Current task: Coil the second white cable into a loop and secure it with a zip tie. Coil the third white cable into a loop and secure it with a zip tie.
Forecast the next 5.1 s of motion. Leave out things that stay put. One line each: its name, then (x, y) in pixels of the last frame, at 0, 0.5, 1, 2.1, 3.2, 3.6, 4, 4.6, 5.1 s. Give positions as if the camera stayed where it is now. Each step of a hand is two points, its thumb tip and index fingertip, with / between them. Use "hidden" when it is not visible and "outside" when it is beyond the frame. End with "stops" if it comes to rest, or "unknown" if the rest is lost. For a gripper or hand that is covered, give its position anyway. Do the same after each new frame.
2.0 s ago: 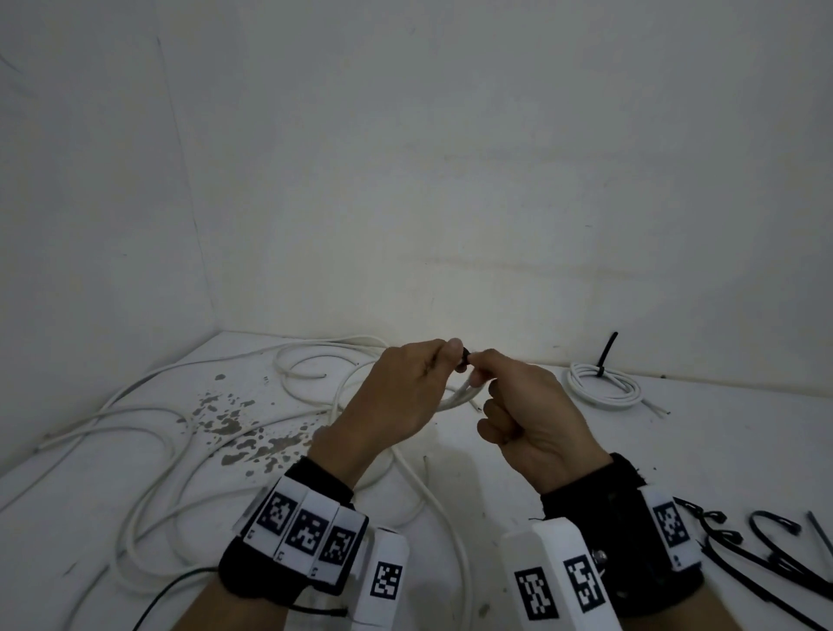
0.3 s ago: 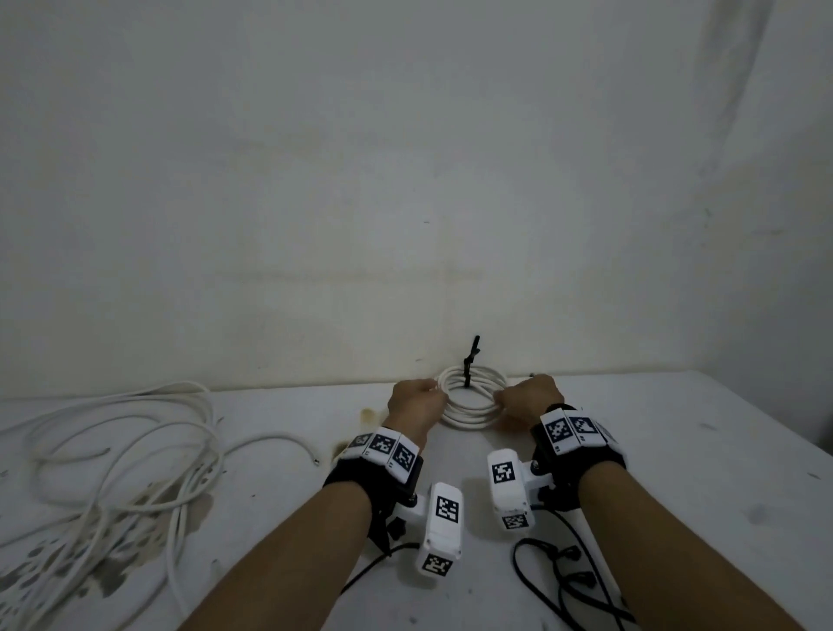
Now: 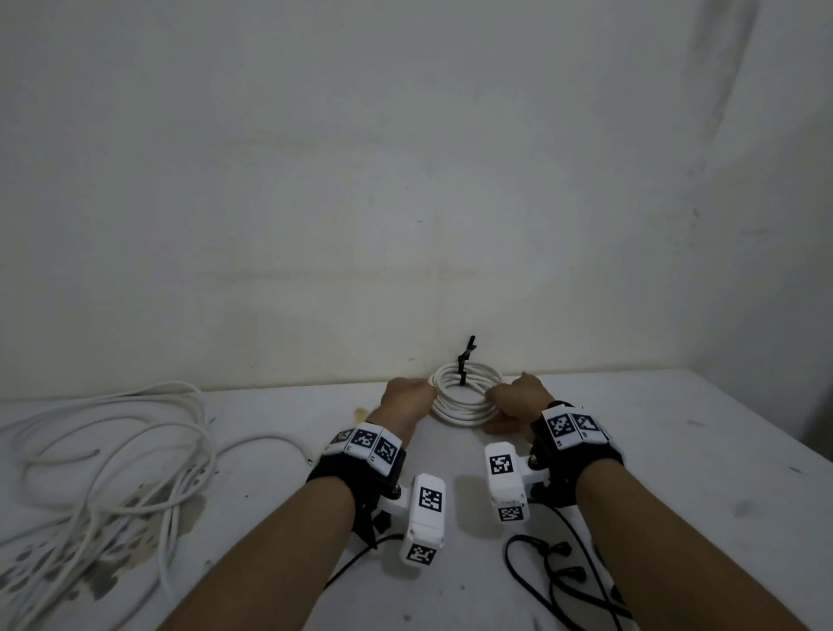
white cable: hidden hidden (89, 584) (139, 119) (13, 266) (7, 201) (102, 197) outside (34, 391)
left hand: (433, 392)/(437, 397) (346, 365)/(351, 367) outside outside outside outside outside (52, 369)/(81, 414) (65, 369)/outside
right hand: (485, 398)/(500, 398) (381, 404)/(390, 408) (150, 623)/(187, 556) (221, 321)/(237, 334) (36, 334)/(89, 261) (162, 118)/(184, 159) (353, 157)/(334, 213) outside/(34, 535) (92, 326)/(140, 366)

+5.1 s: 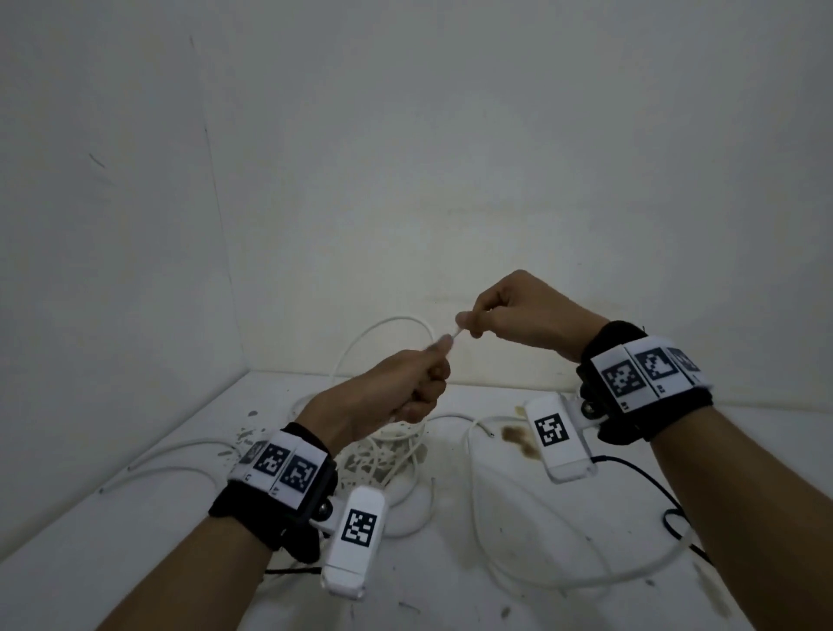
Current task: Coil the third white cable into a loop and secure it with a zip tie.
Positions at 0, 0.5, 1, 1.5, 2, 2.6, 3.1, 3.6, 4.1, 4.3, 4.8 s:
white cable: (436, 345) (454, 376) (457, 370) (461, 373) (429, 353) (409, 364) (436, 397) (437, 388) (448, 385) (446, 385) (422, 372)
left hand: (449, 336)/(428, 376) (468, 402)/(431, 420) (465, 380)/(436, 419) (461, 379)/(438, 425) (384, 325)/(376, 355) (371, 318)/(366, 331) (442, 354)/(440, 381) (419, 329)/(402, 380) (416, 329)/(402, 379) (417, 340)/(405, 374) (378, 327)/(375, 355)
right hand: (458, 317)/(478, 338) (495, 297)/(503, 318) (508, 287)/(516, 309) (521, 277)/(528, 297) (497, 337)/(494, 367) (488, 404)/(479, 401) (429, 381)/(438, 352) (451, 328)/(471, 347) (453, 329)/(468, 365) (461, 331)/(467, 367) (502, 371)/(486, 383)

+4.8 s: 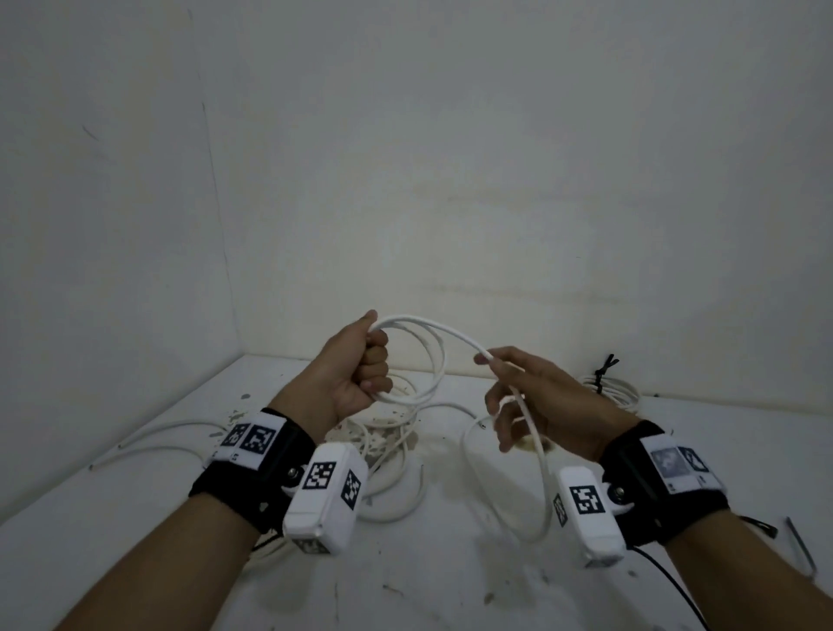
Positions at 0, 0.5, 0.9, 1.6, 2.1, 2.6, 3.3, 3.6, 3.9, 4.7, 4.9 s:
white cable: (414, 358) (393, 348) (403, 369) (436, 410) (437, 401) (386, 353) (362, 351) (400, 373) (430, 405) (445, 398) (444, 400)
left hand: (372, 312)/(367, 340) (365, 304)/(341, 335) (388, 306)/(388, 336) (432, 349)/(450, 388) (432, 331)/(403, 377) (346, 306)/(329, 341) (319, 311)/(323, 319) (393, 322)/(406, 343) (430, 349)/(442, 374) (427, 351)/(420, 372) (422, 349)/(412, 369)
right hand: (494, 359)/(478, 372) (497, 362)/(497, 398) (427, 407)/(461, 416) (435, 409)/(439, 371) (454, 338)/(479, 348) (502, 359)/(504, 390) (465, 391)/(459, 397) (415, 424)/(451, 436) (422, 383)/(432, 367) (466, 333)/(456, 354) (457, 339)/(452, 352)

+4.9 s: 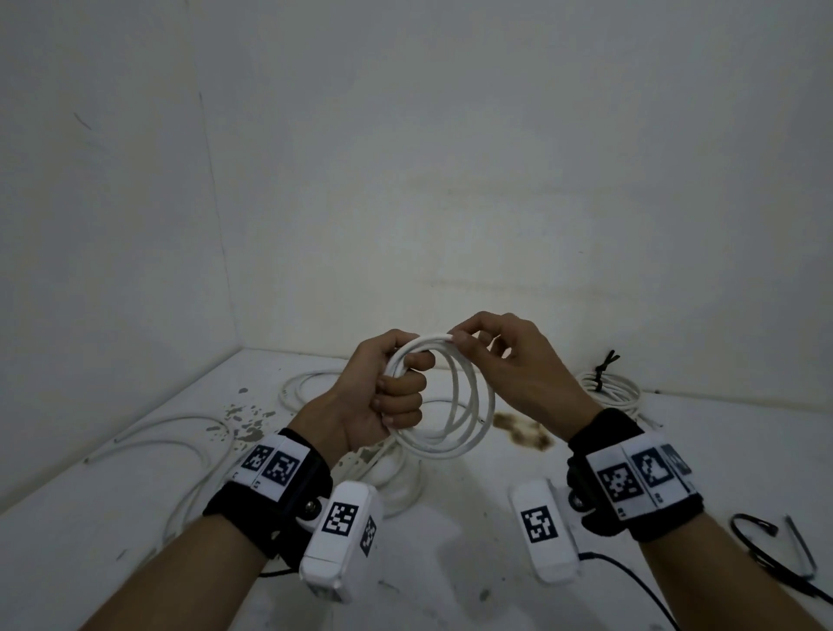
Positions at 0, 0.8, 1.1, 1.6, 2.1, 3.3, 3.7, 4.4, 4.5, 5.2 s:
white cable: (441, 396) (449, 409) (449, 399) (450, 399) (441, 404) (443, 413) (443, 415) (435, 414) (436, 414) (450, 431)
left hand: (420, 344)/(409, 364) (432, 350)/(420, 374) (432, 344)/(422, 367) (436, 347)/(431, 363) (427, 346)/(428, 365) (436, 353)/(434, 377) (436, 336)/(405, 377) (450, 352)/(399, 377) (446, 345)/(401, 379) (467, 391)/(437, 410)
right hand: (455, 334)/(450, 347) (456, 331)/(455, 368) (464, 328)/(457, 354) (474, 326)/(465, 351) (484, 326)/(473, 349) (504, 323)/(490, 345) (471, 345)/(460, 362) (461, 422)/(453, 401) (464, 416)/(454, 400) (483, 435)/(471, 422)

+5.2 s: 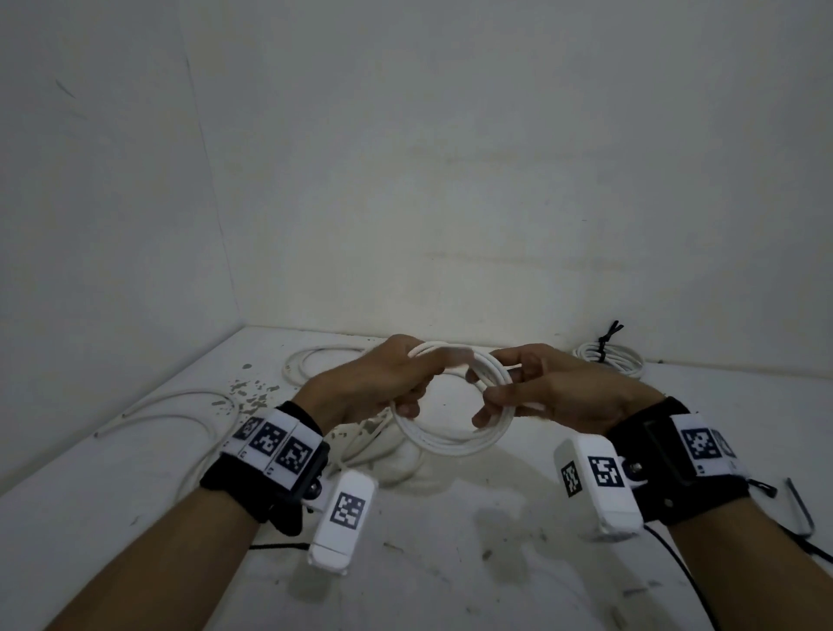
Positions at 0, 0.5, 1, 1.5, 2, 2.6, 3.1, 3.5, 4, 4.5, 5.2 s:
white cable: (452, 398) (465, 381) (478, 374) (483, 374) (480, 386) (469, 389) (470, 388) (472, 397) (469, 380) (484, 410) (508, 402)
left hand: (468, 359)/(438, 378) (423, 330)/(448, 354) (428, 356)/(453, 357) (419, 339)/(431, 355) (445, 332)/(449, 351) (456, 316)/(433, 369) (461, 324)/(428, 368) (473, 308)/(455, 366) (432, 337)/(417, 400) (430, 311)/(469, 388) (454, 367)/(460, 377)
right hand: (484, 402)/(473, 390) (485, 359)/(486, 357) (490, 340)/(482, 341) (493, 340)/(490, 348) (488, 348)/(488, 359) (473, 342)/(487, 369) (497, 300)/(496, 363) (474, 321)/(496, 372) (482, 312)/(513, 353) (463, 330)/(508, 363) (529, 312)/(523, 369)

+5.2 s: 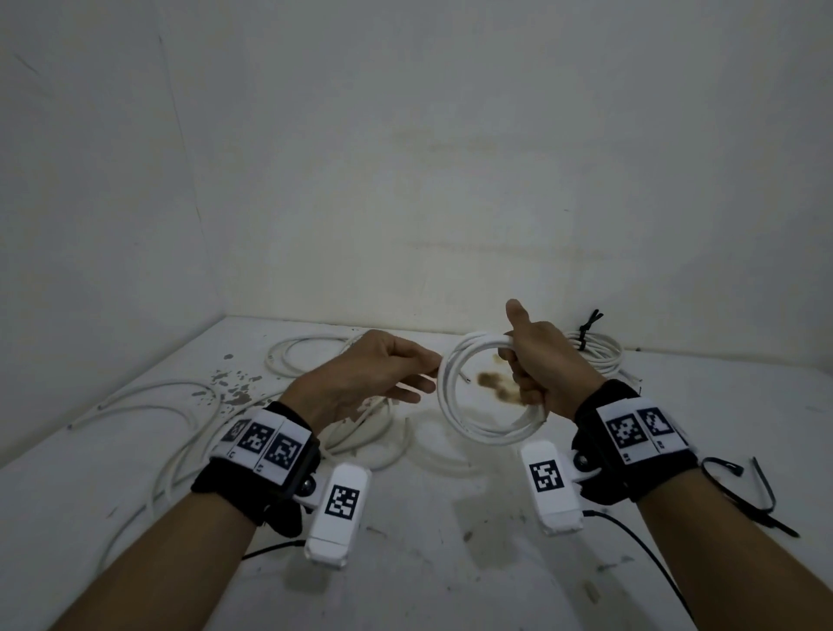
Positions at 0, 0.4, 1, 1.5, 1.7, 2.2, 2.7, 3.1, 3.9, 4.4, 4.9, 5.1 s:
white cable: (489, 388) (488, 402) (463, 387) (465, 373) (464, 375) (490, 404) (583, 416) (580, 412) (464, 377) (426, 348) (437, 352) (438, 358)
black zip tie: hidden hidden hidden hidden hidden hidden (670, 495) (665, 487) (492, 332) (442, 317) (453, 314) (447, 319)
left hand: (436, 354)/(443, 364) (438, 336)/(438, 351) (448, 304)/(430, 359) (458, 309)/(437, 348) (454, 303)/(434, 348) (475, 345)/(474, 374) (563, 364)/(564, 388) (558, 360)/(559, 379) (442, 328)/(446, 358) (401, 299)/(407, 336) (422, 315)/(435, 339) (427, 315)/(423, 342)
right hand: (510, 299)/(504, 355) (492, 310)/(497, 363) (465, 302)/(468, 353) (498, 301)/(489, 344) (503, 306)/(487, 345) (553, 346)/(537, 377) (626, 464)/(648, 468) (625, 441)/(636, 446) (483, 338)/(488, 350) (437, 332)/(440, 330) (442, 325)/(444, 323) (437, 330)/(439, 329)

